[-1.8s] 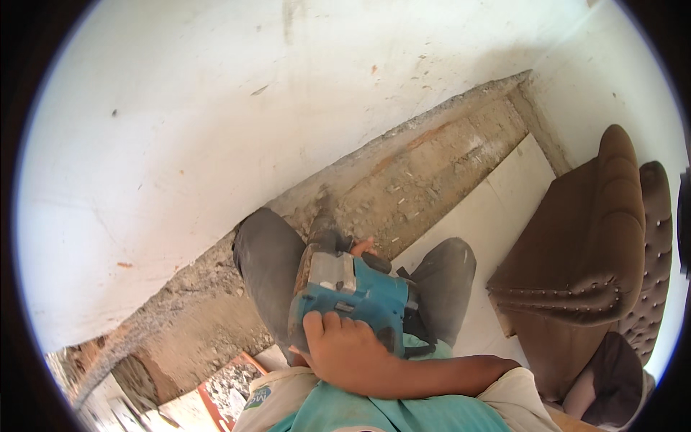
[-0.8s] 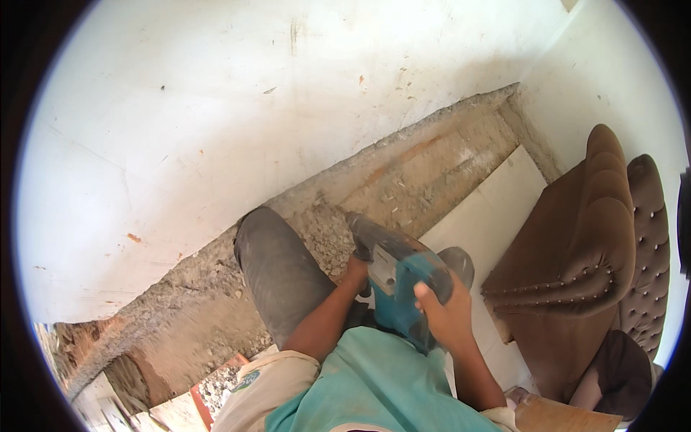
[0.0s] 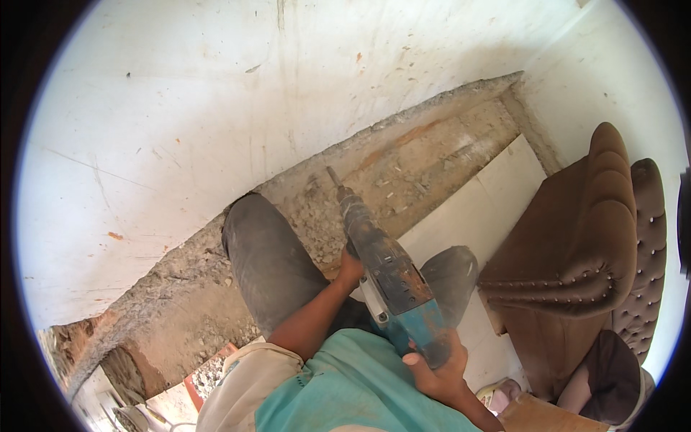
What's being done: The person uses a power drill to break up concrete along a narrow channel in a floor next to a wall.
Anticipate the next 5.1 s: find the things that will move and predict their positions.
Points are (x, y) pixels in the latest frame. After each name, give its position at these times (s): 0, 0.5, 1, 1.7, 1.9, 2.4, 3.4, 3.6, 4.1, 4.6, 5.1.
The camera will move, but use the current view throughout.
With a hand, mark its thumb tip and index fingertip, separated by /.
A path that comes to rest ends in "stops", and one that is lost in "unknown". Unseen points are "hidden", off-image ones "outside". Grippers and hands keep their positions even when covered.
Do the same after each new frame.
teal Makita hammer drill: (397, 287) (392, 276) (399, 271) (403, 252) (406, 249) (408, 224) (403, 209) (407, 208) (401, 230) (422, 271) (411, 288)
left hand: (375, 248)/(373, 237) (379, 253)/(375, 242) (378, 245)/(374, 238) (385, 236)/(381, 233) (388, 237)/(381, 232) (383, 218)/(384, 224) (381, 211)/(379, 216) (381, 211)/(380, 216) (385, 220)/(381, 218) (386, 244)/(385, 246) (372, 264)/(367, 254)
right hand: (400, 357)/(424, 333) (396, 356)/(423, 323) (399, 346)/(427, 315) (400, 301)/(425, 279) (397, 290)/(421, 271) (411, 211)/(422, 218) (404, 158)/(416, 182) (407, 155)/(419, 180) (397, 215)/(414, 223) (455, 315)/(456, 293) (455, 366)/(458, 329)

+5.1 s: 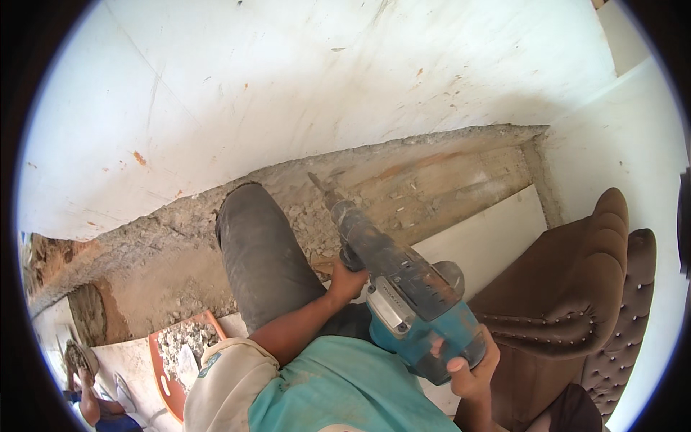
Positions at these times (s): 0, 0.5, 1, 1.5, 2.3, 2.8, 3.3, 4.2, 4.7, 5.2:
teal Makita hammer drill: (410, 292) (399, 283) (401, 269) (398, 267) (394, 262) (409, 295) (394, 295) (390, 283) (399, 282) (390, 293)
left hand: (373, 265)/(370, 255) (365, 256)/(362, 243) (365, 247)/(361, 239) (366, 245)/(363, 238) (363, 243)/(360, 238) (364, 264)/(362, 260) (361, 263)/(357, 248) (357, 258)/(355, 247) (361, 257)/(359, 251) (357, 259)/(354, 246)
right hand: (448, 363)/(452, 334) (428, 344)/(440, 316) (436, 310)/(443, 286) (428, 301)/(436, 281) (431, 278)/(434, 276) (454, 351)/(455, 324) (427, 365)/(439, 333) (419, 342)/(432, 312) (434, 332)/(441, 306) (414, 363)/(431, 332)

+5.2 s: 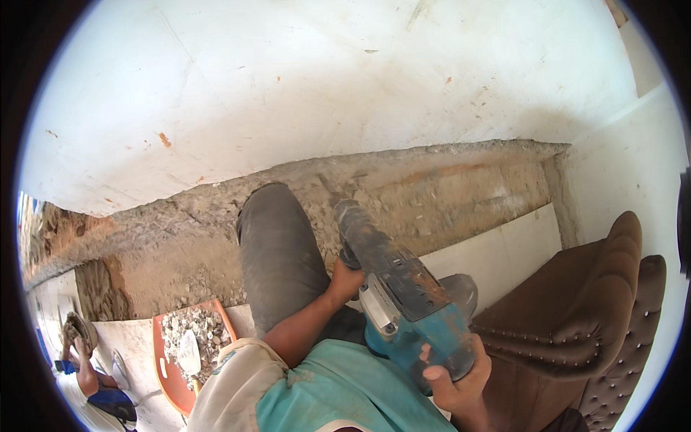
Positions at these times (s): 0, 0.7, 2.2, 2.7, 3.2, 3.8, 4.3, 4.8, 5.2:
teal Makita hammer drill: (404, 298) (406, 294) (402, 271) (399, 261) (403, 264) (449, 280) (448, 265) (440, 261) (439, 259)
left hand: (374, 262)/(372, 249) (371, 258)/(368, 244) (375, 245)/(372, 233) (374, 243)/(365, 227) (373, 243)/(369, 233) (425, 270)/(416, 276) (416, 265)/(408, 258) (411, 260)/(405, 260) (420, 255)/(416, 259)
right hand: (422, 369)/(441, 340) (419, 364)/(446, 331) (407, 318)/(437, 297) (392, 290)/(419, 273) (407, 272)/(426, 270) (478, 264)/(477, 269) (488, 222)/(482, 236) (494, 219)/(485, 232) (491, 216)/(485, 230)

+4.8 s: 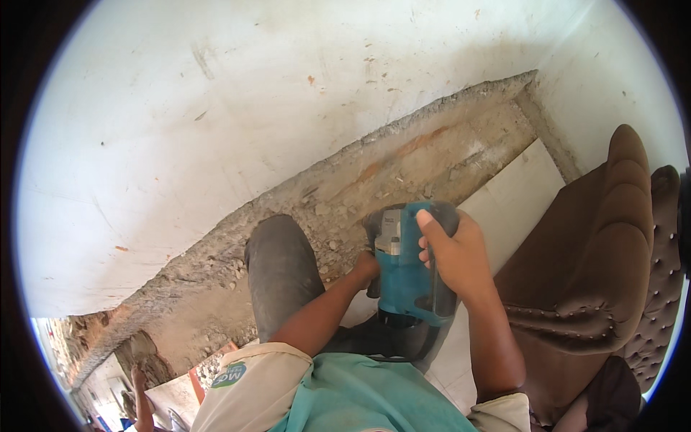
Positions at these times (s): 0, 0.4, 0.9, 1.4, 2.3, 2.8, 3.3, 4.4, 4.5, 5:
teal Makita hammer drill: (408, 257) (403, 257) (393, 289) (366, 295) (375, 279) (383, 272) (374, 255) (378, 263) (377, 266) (377, 287)
left hand: (391, 257)/(388, 257) (396, 251)/(397, 253) (385, 269)/(385, 271) (366, 259)/(368, 253) (362, 253)/(364, 241) (362, 250)/(363, 242) (356, 233)/(361, 232) (363, 236)/(365, 238) (363, 239)/(365, 242) (366, 254)/(362, 254)
right hand: (426, 213)/(429, 224) (418, 211)/(427, 223) (382, 275)/(404, 272) (307, 336)/(374, 323) (347, 313)/(390, 296) (373, 285)/(400, 278) (360, 251)/(388, 249) (378, 258)/(397, 252) (379, 264)/(399, 257) (371, 306)/(405, 289)

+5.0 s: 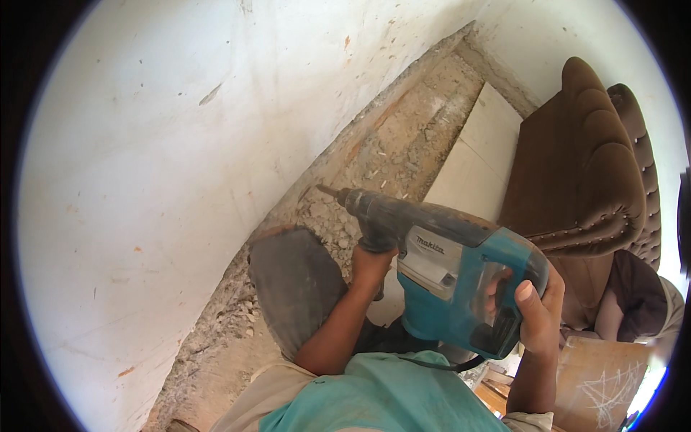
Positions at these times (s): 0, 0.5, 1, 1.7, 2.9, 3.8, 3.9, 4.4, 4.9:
teal Makita hammer drill: (447, 268) (442, 239) (429, 231) (414, 229) (417, 237) (448, 294) (441, 294) (429, 280) (414, 286)
left hand: (396, 241)/(387, 243) (392, 231)/(384, 235) (370, 222)/(371, 223) (369, 222)/(368, 221) (371, 228)/(372, 231) (397, 256)/(383, 253) (393, 252)/(380, 250) (377, 252)/(372, 244) (356, 250)/(353, 246)
right hand: (526, 282)/(505, 255) (523, 226)/(498, 219) (487, 198)/(473, 192) (453, 190)/(445, 188) (460, 211)/(453, 214) (507, 324)/(493, 316) (500, 324)/(485, 313) (488, 316)/(477, 305) (472, 316)/(473, 300)

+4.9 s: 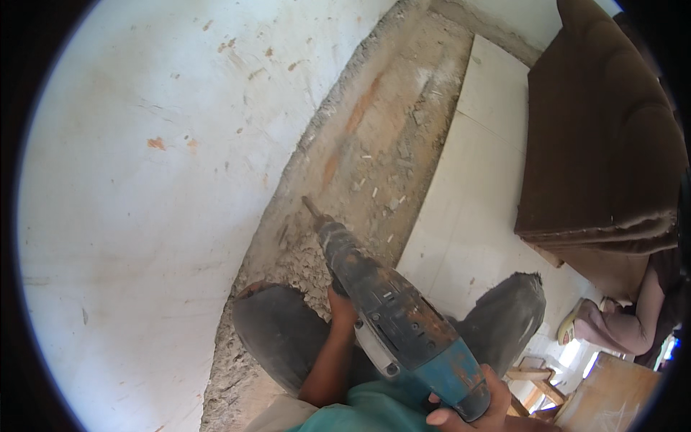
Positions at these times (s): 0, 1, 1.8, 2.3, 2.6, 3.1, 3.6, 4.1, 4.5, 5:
teal Makita hammer drill: (404, 329) (355, 330) (324, 328) (338, 301) (367, 284) (427, 295) (433, 325) (432, 333) (451, 306) (449, 207)
left hand: (355, 278)/(353, 272) (355, 268)/(365, 268) (349, 273)/(356, 274) (354, 271)/(361, 273) (365, 267)/(372, 270) (377, 249)/(379, 254) (395, 263)/(386, 260) (394, 265)/(381, 257) (396, 250)/(391, 237) (386, 203)/(393, 214)
right hand: (431, 407)/(446, 378) outside/(370, 394) outside/(314, 409) (301, 389)/(340, 356) (346, 345)/(396, 320) (461, 335)/(463, 319) (445, 420)/(464, 376) (440, 426)/(460, 390) (461, 431)/(483, 368) (589, 82)/(540, 194)

